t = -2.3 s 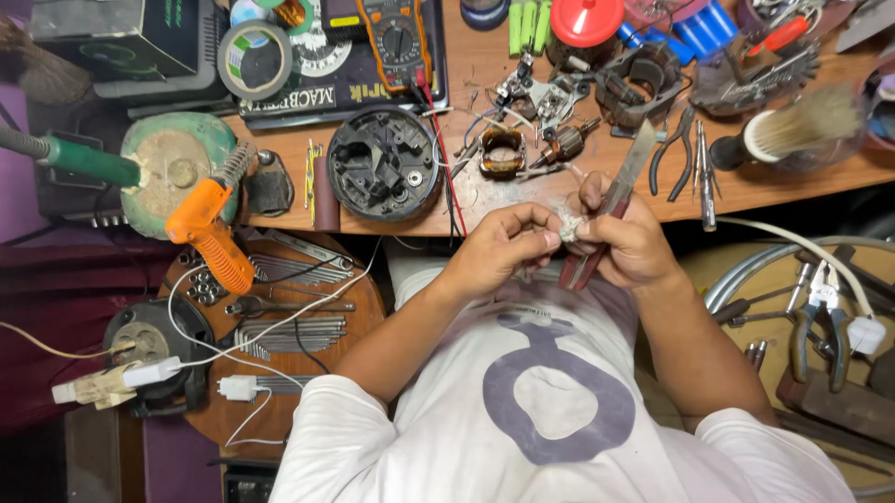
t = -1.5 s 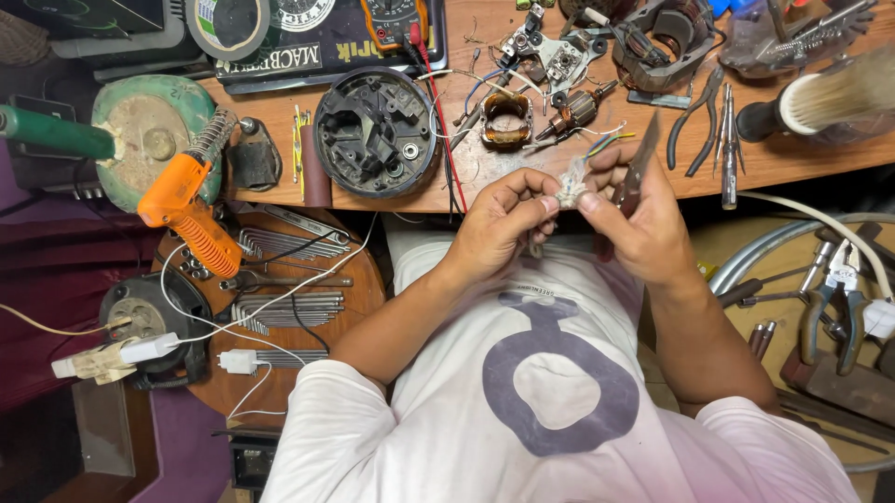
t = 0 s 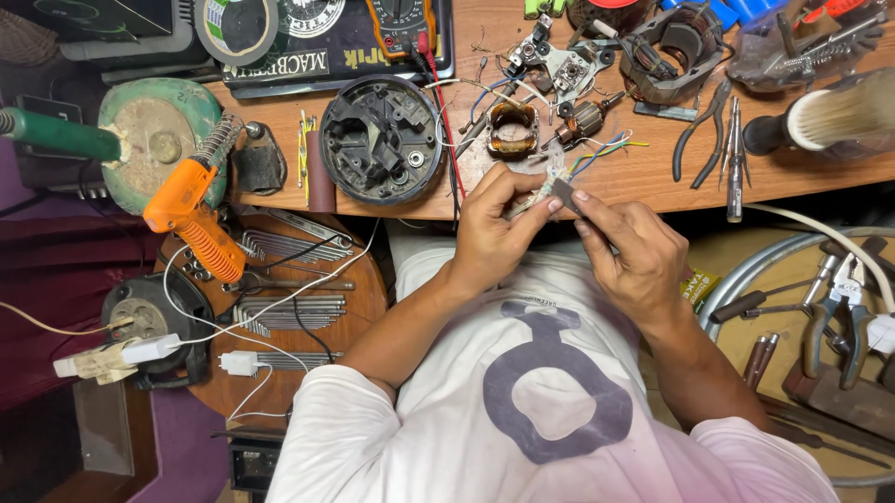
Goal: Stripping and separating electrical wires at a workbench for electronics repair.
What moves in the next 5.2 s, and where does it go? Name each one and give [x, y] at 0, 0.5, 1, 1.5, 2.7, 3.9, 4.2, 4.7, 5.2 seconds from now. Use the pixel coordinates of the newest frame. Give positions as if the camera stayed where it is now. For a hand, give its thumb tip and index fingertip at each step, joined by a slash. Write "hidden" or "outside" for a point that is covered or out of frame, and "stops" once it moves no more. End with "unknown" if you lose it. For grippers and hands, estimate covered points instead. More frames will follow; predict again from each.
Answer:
red utility knife: [601, 228] [636, 217] [588, 232] [603, 221] [629, 205] [602, 229] [611, 225] [608, 217] [605, 217]
frayed cable with colored wires: [548, 187] [525, 183] [547, 191] [550, 194] [574, 203] [561, 186] [563, 189] [568, 197] [569, 198]
left hand: [557, 202]/[546, 179] [555, 213]/[525, 170] [532, 208]/[537, 195] [554, 206]/[542, 202] [565, 209]/[564, 207] [549, 208]/[555, 178] [552, 210]/[555, 181] [555, 215]/[562, 189] [557, 215]/[564, 188]
right hand: [584, 220]/[578, 198] [617, 218]/[617, 182] [576, 235]/[564, 207] [586, 222]/[580, 196] [583, 207]/[607, 184] [592, 240]/[580, 204] [617, 229]/[597, 205] [616, 213]/[598, 204] [615, 216]/[597, 207]

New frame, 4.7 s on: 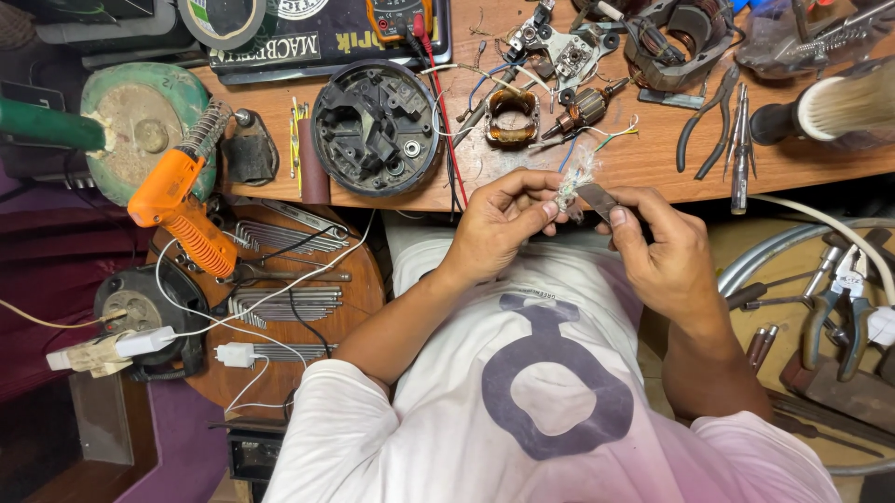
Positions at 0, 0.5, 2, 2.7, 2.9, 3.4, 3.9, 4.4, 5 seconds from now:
red utility knife: [610, 211] [607, 211] [607, 239] [597, 204] [596, 205] [590, 205] [615, 245] [613, 203] [616, 212]
frayed cable with colored wires: [569, 190] [570, 191] [583, 203] [570, 185] [574, 186] [575, 182] [595, 220] [580, 184] [578, 190]
left hand: [555, 209]/[562, 181] [557, 208]/[565, 181] [561, 208]/[573, 197] [552, 202]/[555, 182] [558, 204]/[561, 182] [560, 200]/[563, 178] [574, 224]/[587, 211] [561, 197]/[561, 179] [564, 203]/[564, 185]
right hand: [618, 207]/[600, 198] [618, 210]/[599, 200] [594, 221]/[575, 208] [606, 201]/[592, 196] [607, 204]/[591, 199] [601, 206]/[581, 204] [609, 234]/[596, 232] [611, 207]/[606, 205] [592, 197]/[598, 184]

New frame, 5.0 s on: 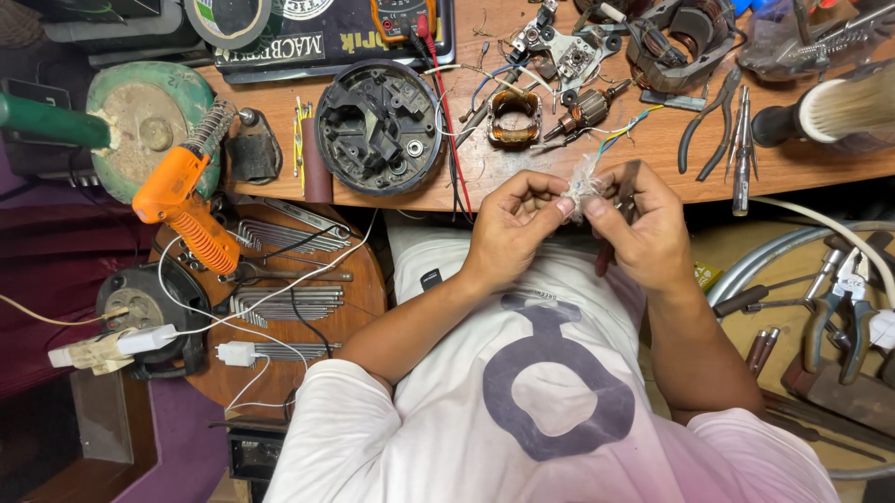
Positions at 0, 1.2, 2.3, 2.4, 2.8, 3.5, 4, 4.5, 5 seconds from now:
red utility knife: [618, 212] [589, 222] [623, 215] [624, 220] [627, 222] [630, 245] [632, 248] [619, 231] [659, 204]
frayed cable with colored wires: [580, 190] [569, 187] [568, 203] [571, 203] [566, 203] [571, 196] [571, 197] [566, 183] [544, 197]
left hand: [566, 203]/[566, 185] [558, 206]/[552, 207] [550, 210]/[550, 206] [569, 219]/[559, 195] [544, 200]/[548, 199] [555, 204]/[552, 204] [558, 209]/[553, 208] [571, 199]/[552, 196] [551, 212]/[528, 188]
right hand: [594, 198]/[600, 184] [583, 232]/[588, 219] [575, 209]/[583, 205] [573, 215]/[589, 211] [586, 203]/[606, 187] [590, 238]/[575, 216] [587, 231]/[576, 213] [583, 205]/[579, 187] [618, 201]/[638, 160]

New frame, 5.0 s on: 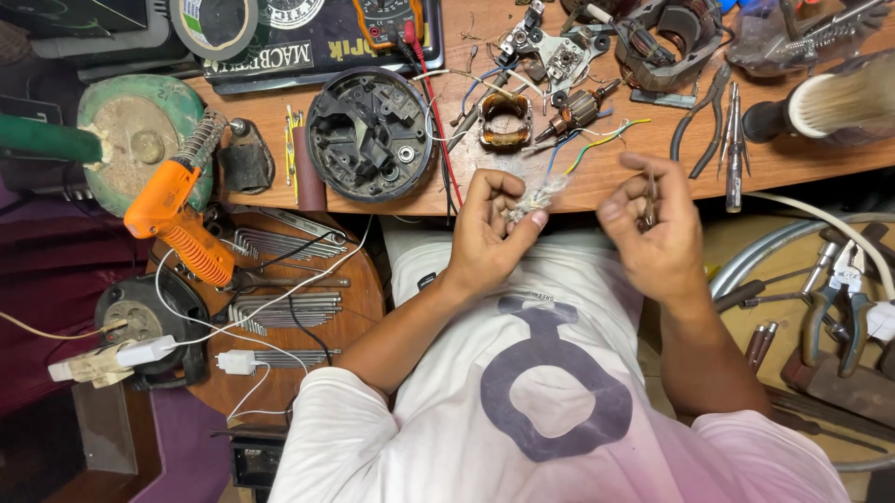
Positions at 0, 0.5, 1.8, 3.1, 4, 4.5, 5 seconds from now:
red utility knife: [650, 204] [593, 221] [642, 204] [637, 229] [613, 242] [615, 240] [622, 237]
frayed cable with colored wires: [536, 200] [546, 197] [582, 216] [580, 217] [573, 210] stops
left hand: [543, 215]/[519, 191] [526, 189]/[530, 184] [569, 215]/[576, 220] [559, 218]/[547, 195] [556, 236]/[560, 223] [552, 238]/[549, 217] [545, 234]/[536, 212]
right hand: [609, 202]/[628, 160] [552, 209]/[551, 204] [599, 183]/[600, 159] [625, 187]/[612, 184] [584, 209]/[593, 200] [573, 228]/[580, 203] [574, 222]/[582, 193]

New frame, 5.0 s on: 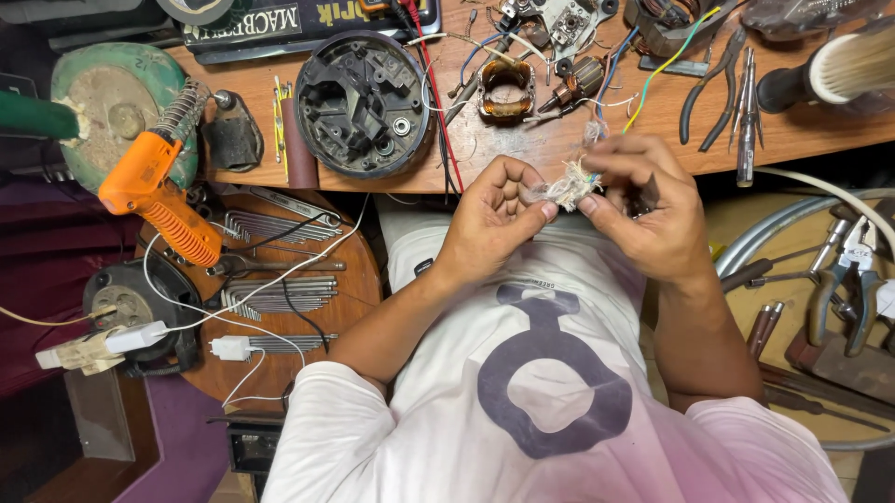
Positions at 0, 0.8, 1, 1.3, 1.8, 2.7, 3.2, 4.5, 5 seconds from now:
red utility knife: [636, 204] [686, 168] [667, 155] [655, 159] [645, 130] stops
frayed cable with colored wires: [575, 186] [571, 174] [560, 171] [515, 144] [560, 166] [533, 209] [535, 193] [568, 200] [554, 203]
left hand: [549, 209]/[539, 186] [545, 195]/[544, 164] [536, 191]/[532, 185] [499, 166]/[504, 152] [536, 190]/[541, 177] [509, 230]/[519, 216] [550, 238]/[541, 197] [539, 179]/[518, 177] [549, 217]/[552, 194]
right hand: [580, 194]/[589, 163] [668, 123]/[662, 125] [644, 141]/[646, 130] [574, 180]/[578, 162] [594, 154]/[610, 127] [591, 231]/[610, 179] [613, 200]/[610, 192] [593, 208]/[595, 191] [558, 236]/[572, 223]

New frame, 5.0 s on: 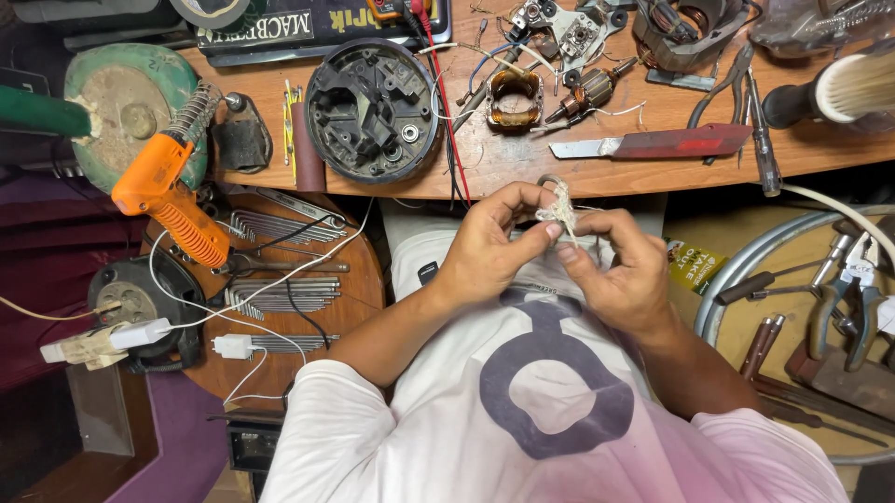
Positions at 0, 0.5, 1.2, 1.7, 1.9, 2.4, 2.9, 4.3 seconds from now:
left hand: [555, 227]/[559, 204] [555, 211]/[553, 197] [553, 211]/[552, 206] [553, 221]/[539, 204] [556, 221]/[539, 202] [567, 227]/[550, 212] [568, 223]/[547, 201] [562, 208]/[545, 174]
right hand: [564, 245]/[578, 233] [595, 199]/[586, 196] [593, 207]/[622, 199] [577, 204]/[600, 190] [582, 205]/[606, 188] [587, 206]/[610, 199] [578, 208]/[591, 210] [582, 217]/[589, 213]

